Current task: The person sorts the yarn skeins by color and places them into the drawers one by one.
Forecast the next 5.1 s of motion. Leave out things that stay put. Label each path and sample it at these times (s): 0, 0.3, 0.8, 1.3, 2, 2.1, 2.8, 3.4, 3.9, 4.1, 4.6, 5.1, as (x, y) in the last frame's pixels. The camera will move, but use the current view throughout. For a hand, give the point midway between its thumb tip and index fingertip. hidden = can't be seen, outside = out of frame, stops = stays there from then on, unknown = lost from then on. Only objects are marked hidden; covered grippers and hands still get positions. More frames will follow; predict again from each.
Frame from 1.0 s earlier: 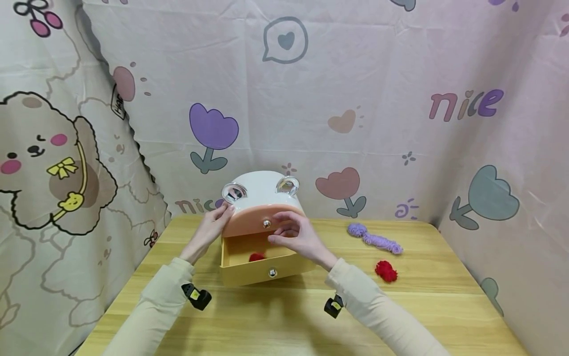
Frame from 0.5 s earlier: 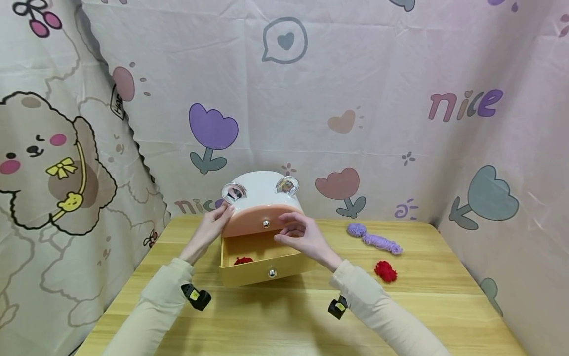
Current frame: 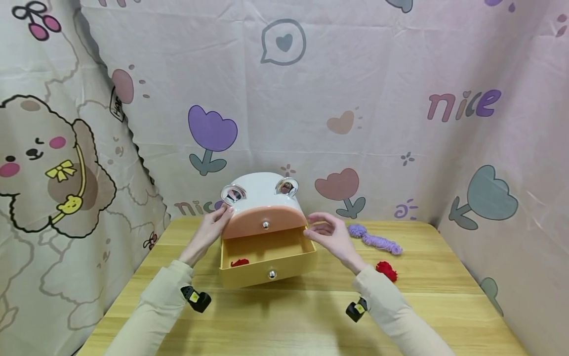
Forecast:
red yarn skein: (386, 271) (386, 271) (386, 271) (386, 271) (384, 271) (383, 270) (382, 268) (380, 265) (371, 258) (365, 254) (346, 243) (323, 235)
right hand: (302, 227) (329, 230) (372, 247) (386, 264) (384, 269) (382, 269) (380, 272) (379, 270) (370, 261) (364, 257) (345, 247) (322, 238)

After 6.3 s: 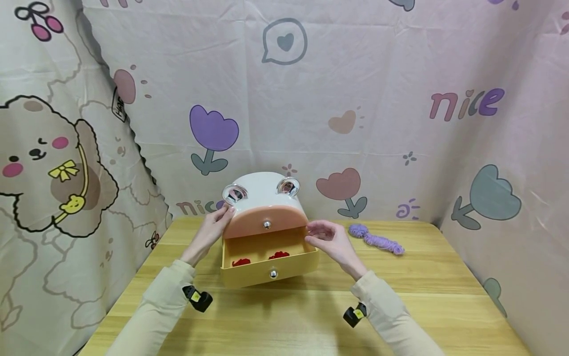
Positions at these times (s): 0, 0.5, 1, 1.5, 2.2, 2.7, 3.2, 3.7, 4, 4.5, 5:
right hand: (302, 235) (308, 237) (312, 249) (290, 268) (272, 278) (267, 281) (267, 280) (267, 279) (266, 275) (264, 266) (264, 259)

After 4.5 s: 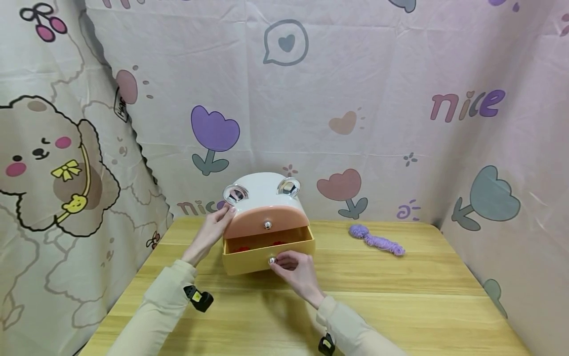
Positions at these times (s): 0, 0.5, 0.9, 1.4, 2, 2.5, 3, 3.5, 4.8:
yellow drawer: (269, 254) (268, 250) (268, 247) (267, 245) stops
right hand: (265, 266) (265, 259) (263, 254) (263, 251) (263, 249) (263, 249) (266, 264) (264, 269) (263, 268)

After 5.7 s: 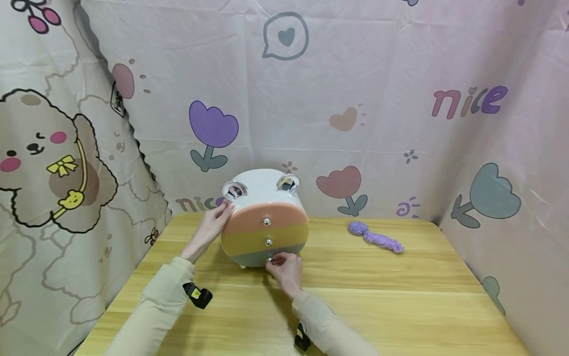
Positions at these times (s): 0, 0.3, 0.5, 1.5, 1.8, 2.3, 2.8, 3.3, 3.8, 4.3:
gray-green drawer: (266, 258) (266, 260) (267, 261) (269, 269) stops
right hand: (262, 265) (263, 268) (262, 270) (265, 288) (266, 292) (265, 293) (269, 296) (308, 271) (369, 243) (395, 244)

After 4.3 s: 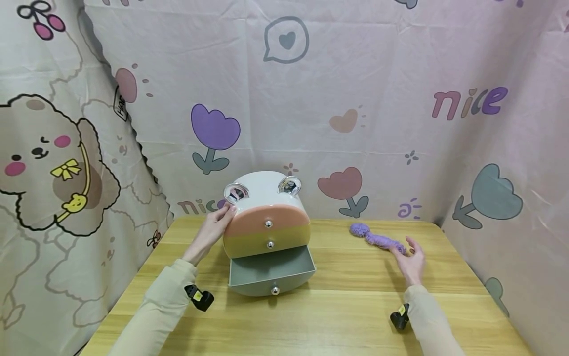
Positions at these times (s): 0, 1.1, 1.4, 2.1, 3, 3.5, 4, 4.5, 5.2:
long purple yarn skein: (386, 243) (383, 246) (381, 247) (385, 246) (377, 239) (364, 234) (340, 236) (317, 245) (292, 252)
right hand: (397, 245) (390, 253) (387, 255) (389, 252) (382, 241) (370, 237) (349, 239) (324, 245) (300, 249)

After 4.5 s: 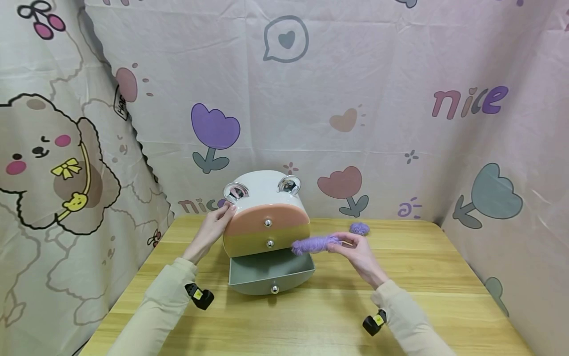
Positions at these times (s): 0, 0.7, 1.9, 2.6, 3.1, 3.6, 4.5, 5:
long purple yarn skein: (317, 244) (292, 251) (274, 266) stops
right hand: (324, 244) (300, 248) (310, 245) (335, 238) (353, 234) (360, 232) (356, 227) (355, 231)

